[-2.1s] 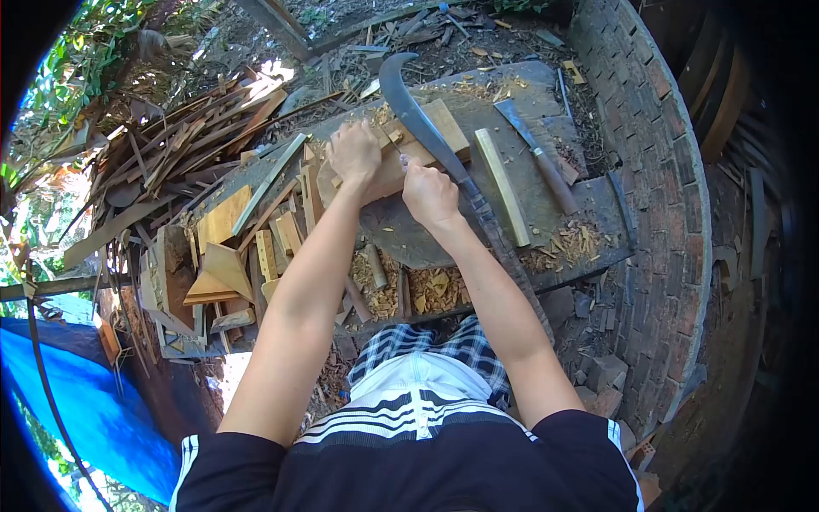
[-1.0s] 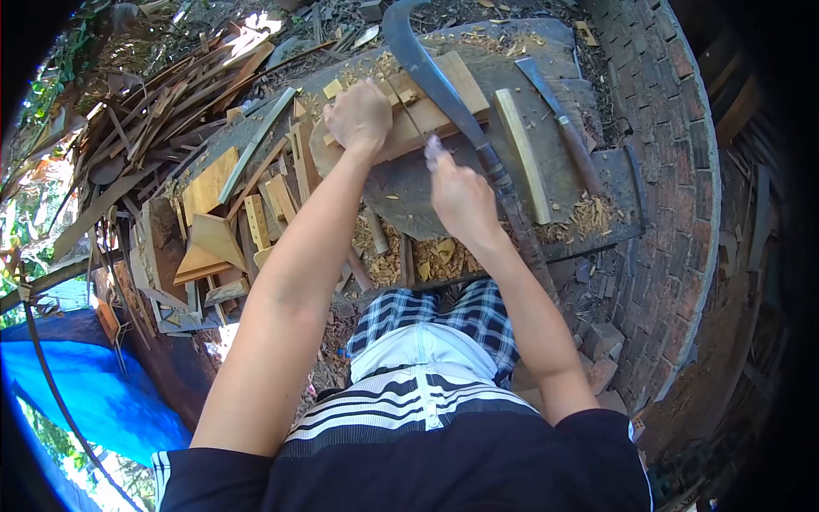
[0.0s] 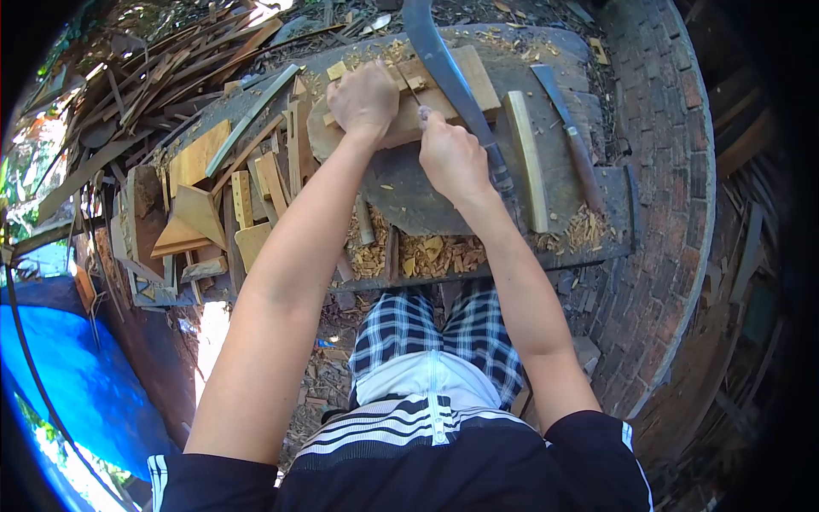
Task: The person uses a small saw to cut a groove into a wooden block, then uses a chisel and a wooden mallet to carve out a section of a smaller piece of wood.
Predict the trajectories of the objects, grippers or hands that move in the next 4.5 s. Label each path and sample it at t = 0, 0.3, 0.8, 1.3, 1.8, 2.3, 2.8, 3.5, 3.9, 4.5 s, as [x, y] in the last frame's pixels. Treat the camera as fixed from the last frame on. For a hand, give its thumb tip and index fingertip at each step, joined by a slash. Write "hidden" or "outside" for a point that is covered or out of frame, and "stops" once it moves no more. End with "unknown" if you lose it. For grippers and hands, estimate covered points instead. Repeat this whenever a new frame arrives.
small saw with cloth-wrapped handle: [416, 101] [415, 103] [416, 104] [417, 108] [425, 134] [417, 107] [426, 130] [428, 135] [423, 131] [422, 122]
right hand: [433, 134]/[438, 137] [431, 136]/[436, 139] [426, 135]/[432, 135] [426, 138]/[429, 130] [437, 169]/[438, 165] [431, 141]/[431, 131] [439, 184]/[443, 179] [439, 181]/[440, 175] [433, 170]/[433, 157] [434, 163]/[437, 155]

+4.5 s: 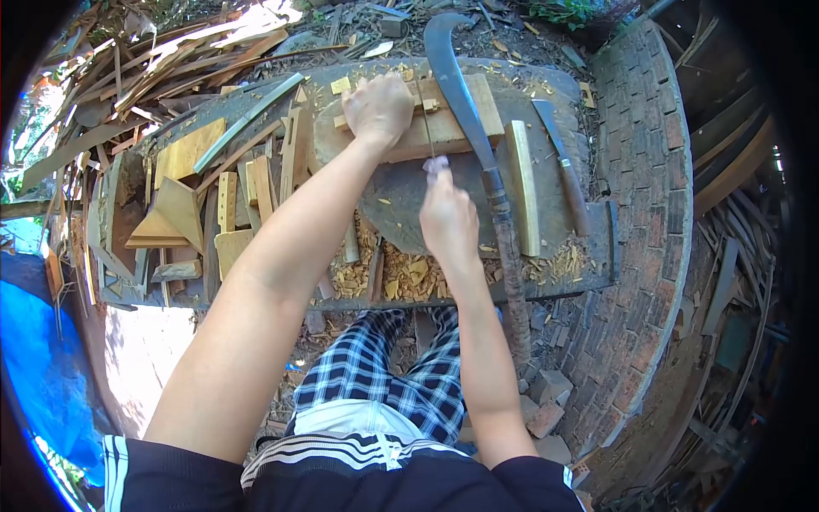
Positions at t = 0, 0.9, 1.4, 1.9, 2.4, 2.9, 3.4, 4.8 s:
small saw with cloth-wrapped handle: [430, 138] [428, 142] [426, 123] [464, 100] [459, 158] [458, 157] [434, 126] [447, 133]
small narrow wooden strip: [386, 113] [386, 113] [386, 112] [388, 112] [389, 113] [381, 102] [369, 122] [388, 109]
left hand: [399, 77]/[390, 92] [404, 75]/[394, 91] [397, 86]/[393, 95] [409, 76]/[403, 74] [404, 113]/[397, 96] [395, 110]/[388, 94] [394, 116]/[390, 95] [398, 84]/[393, 79]
right hand: [437, 179]/[439, 173] [437, 185]/[440, 176] [429, 154]/[433, 156] [469, 139]/[465, 136] [461, 201]/[457, 200] [461, 198]/[460, 195] [445, 164]/[450, 166] [447, 165]/[457, 175]

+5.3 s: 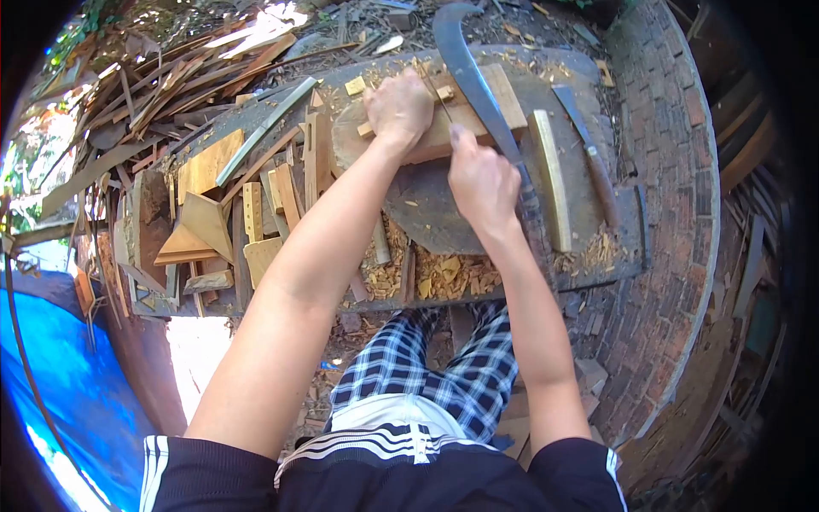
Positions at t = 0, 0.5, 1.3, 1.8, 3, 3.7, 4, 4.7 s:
small saw with cloth-wrapped handle: [449, 116] [446, 127] [458, 149] [449, 124] [455, 145] [454, 139] [448, 123] [458, 153]
right hand: [462, 146]/[468, 154] [454, 161]/[458, 162] [466, 193]/[469, 183] [456, 159]/[458, 151] [463, 188]/[463, 177] [461, 174]/[461, 161] [457, 161]/[461, 153] [467, 194]/[467, 185]

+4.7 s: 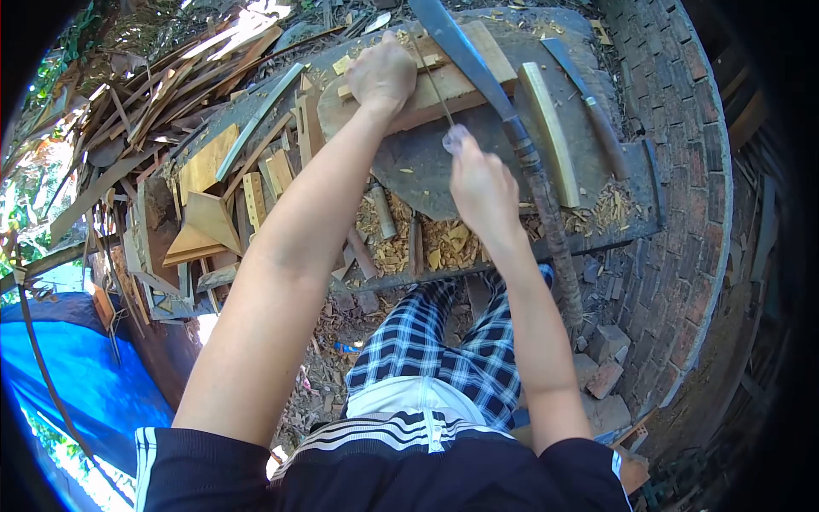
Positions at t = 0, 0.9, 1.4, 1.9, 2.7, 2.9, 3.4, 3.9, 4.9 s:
small saw with cloth-wrapped handle: [447, 113] [436, 92] [448, 117] [437, 94] [430, 81] [439, 108] [453, 120] [441, 94] [450, 113]
right hand: [460, 153]/[460, 145] [449, 130]/[452, 123] [462, 165]/[462, 157] [449, 135]/[451, 125] [437, 112]/[446, 113] [448, 158]/[457, 151] [466, 173]/[475, 175] [452, 128]/[452, 120] [466, 161]/[470, 159]

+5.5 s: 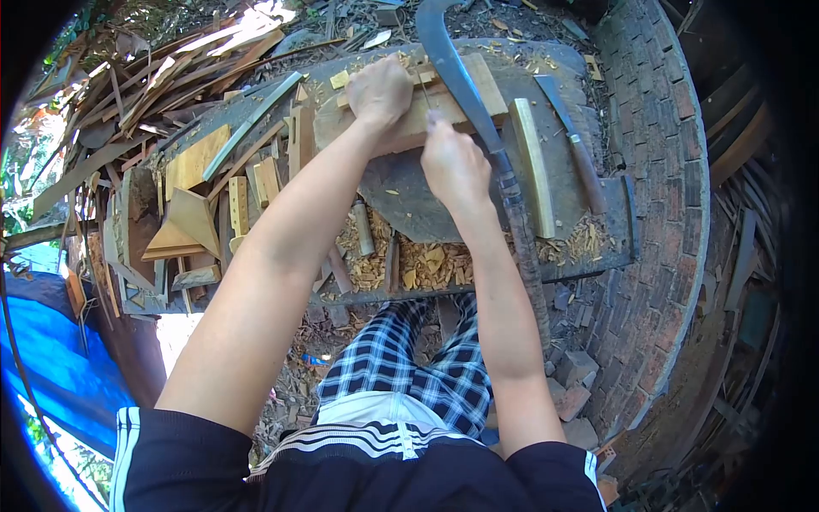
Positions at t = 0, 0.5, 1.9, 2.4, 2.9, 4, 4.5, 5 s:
small saw with cloth-wrapped handle: [427, 101] [430, 124] [432, 112] [436, 124] [426, 94] [428, 95] [436, 120] [444, 148]
left hand: [396, 67]/[393, 75] [397, 64]/[400, 57] [396, 63]/[396, 65] stops
right hand: [435, 130]/[437, 126] [436, 163]/[444, 168] [439, 150]/[446, 154] [446, 164]/[449, 156] [433, 130]/[438, 135] [436, 131]/[439, 136] unknown

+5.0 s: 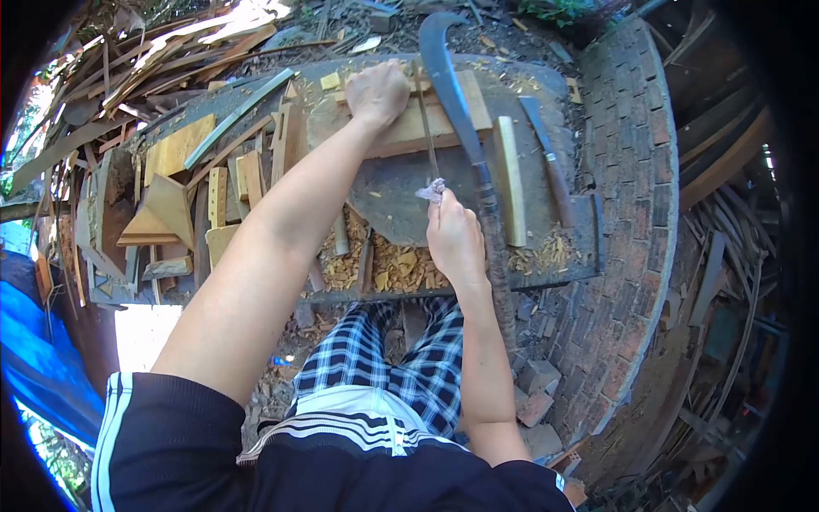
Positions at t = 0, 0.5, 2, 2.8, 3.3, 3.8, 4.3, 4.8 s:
small saw with cloth-wrapped handle: [431, 156] [534, 214] [530, 201] stops
small narrow wooden strip: [383, 91] [387, 88] [371, 121] [370, 123] [364, 127] stops
chisel with brown wooden handle: [550, 157] [550, 157] [549, 162] [604, 141] [431, 153] [312, 142] [411, 186] [400, 195]
rough wooden block mallet: [168, 268] [168, 268] [168, 268] [168, 268] [168, 268] [163, 269] [173, 286] [320, 237]
left hand: [394, 73]/[393, 78] [412, 77]/[404, 54] [372, 129]/[377, 105] [390, 137]/[375, 101] [278, 257]/[263, 233] [184, 248]/[177, 279] [176, 307]/[187, 287] [275, 293]/[302, 237]
right hand: [436, 205]/[442, 204] [524, 252]/[517, 259] [552, 207]/[566, 195] [668, 180]/[649, 173] [416, 153]/[443, 145] [325, 143]/[335, 127] [486, 182]/[488, 172] [439, 226]/[487, 163]

